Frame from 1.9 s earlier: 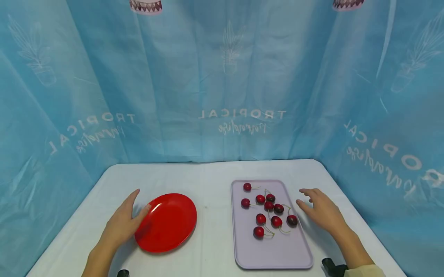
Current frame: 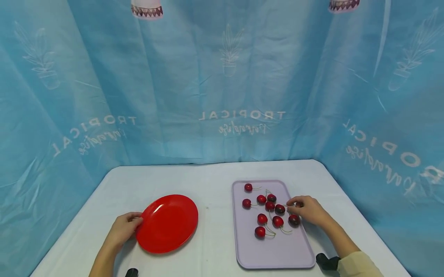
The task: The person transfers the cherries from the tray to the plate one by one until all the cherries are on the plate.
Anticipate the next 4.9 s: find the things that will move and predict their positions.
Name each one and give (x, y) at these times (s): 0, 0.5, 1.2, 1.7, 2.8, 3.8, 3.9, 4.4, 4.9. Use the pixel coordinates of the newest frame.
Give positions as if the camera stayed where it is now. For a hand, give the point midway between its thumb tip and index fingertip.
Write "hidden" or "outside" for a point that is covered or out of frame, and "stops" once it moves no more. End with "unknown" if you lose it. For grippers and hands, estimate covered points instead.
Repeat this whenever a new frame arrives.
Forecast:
pair of dark red cherries joined at the stems: (287, 215) (287, 215) (287, 216) (286, 217) (279, 200) (267, 199) (265, 199) (255, 200) (248, 201)
right hand: (288, 208) (289, 208) (287, 208) (286, 205) (285, 192) (271, 190) (269, 190) (259, 191) (252, 191)

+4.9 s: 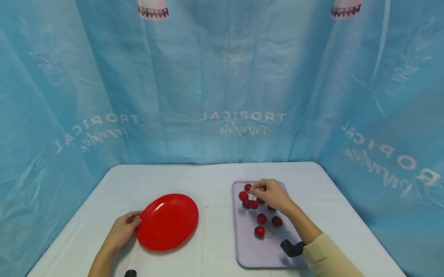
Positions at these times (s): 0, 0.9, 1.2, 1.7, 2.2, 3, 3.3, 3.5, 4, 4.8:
pair of dark red cherries joined at the stems: (248, 200) (230, 199) (227, 200) (216, 200) (210, 201) (198, 201) (193, 201) (191, 200) (180, 204) (160, 214)
right hand: (252, 191) (232, 190) (229, 191) (217, 192) (211, 193) (200, 194) (193, 193) (191, 193) (180, 196) (161, 206)

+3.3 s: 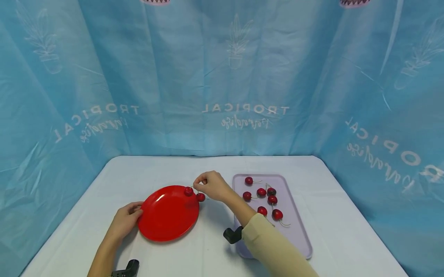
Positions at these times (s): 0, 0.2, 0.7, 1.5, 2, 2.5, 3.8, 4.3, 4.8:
pair of dark red cherries joined at the stems: (194, 194) (192, 194) (182, 197) (162, 207) (160, 210) (169, 218) stops
right hand: (195, 186) (192, 186) (182, 189) (163, 199) (161, 201) (166, 204) (170, 202) (178, 198) (188, 196)

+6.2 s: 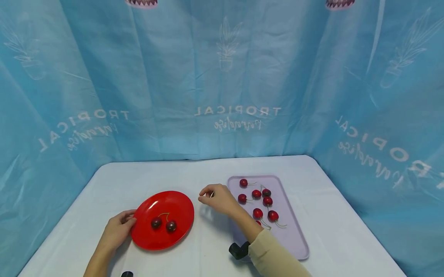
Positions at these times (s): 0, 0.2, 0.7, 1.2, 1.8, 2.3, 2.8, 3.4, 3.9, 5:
right hand: (200, 198) (202, 198) (209, 197) (216, 194) (232, 189) (241, 190) (247, 193) (254, 197) (256, 199) (253, 196)

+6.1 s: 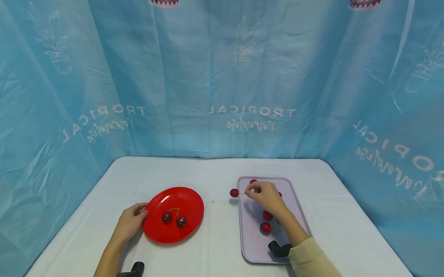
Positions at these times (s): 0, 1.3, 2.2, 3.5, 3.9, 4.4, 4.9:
single red cherry with stem: (234, 192) (208, 197) (195, 202) (181, 205) (178, 206) stops
right hand: (247, 193) (220, 195) (206, 200) (192, 203) (190, 204) (190, 203) (199, 203)

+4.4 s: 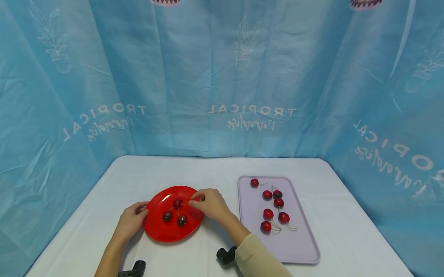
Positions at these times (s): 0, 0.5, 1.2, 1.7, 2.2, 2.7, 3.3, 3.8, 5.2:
right hand: (191, 202) (200, 202) (212, 201) (219, 200) (227, 201) (236, 203) (246, 206) (255, 209) (271, 219)

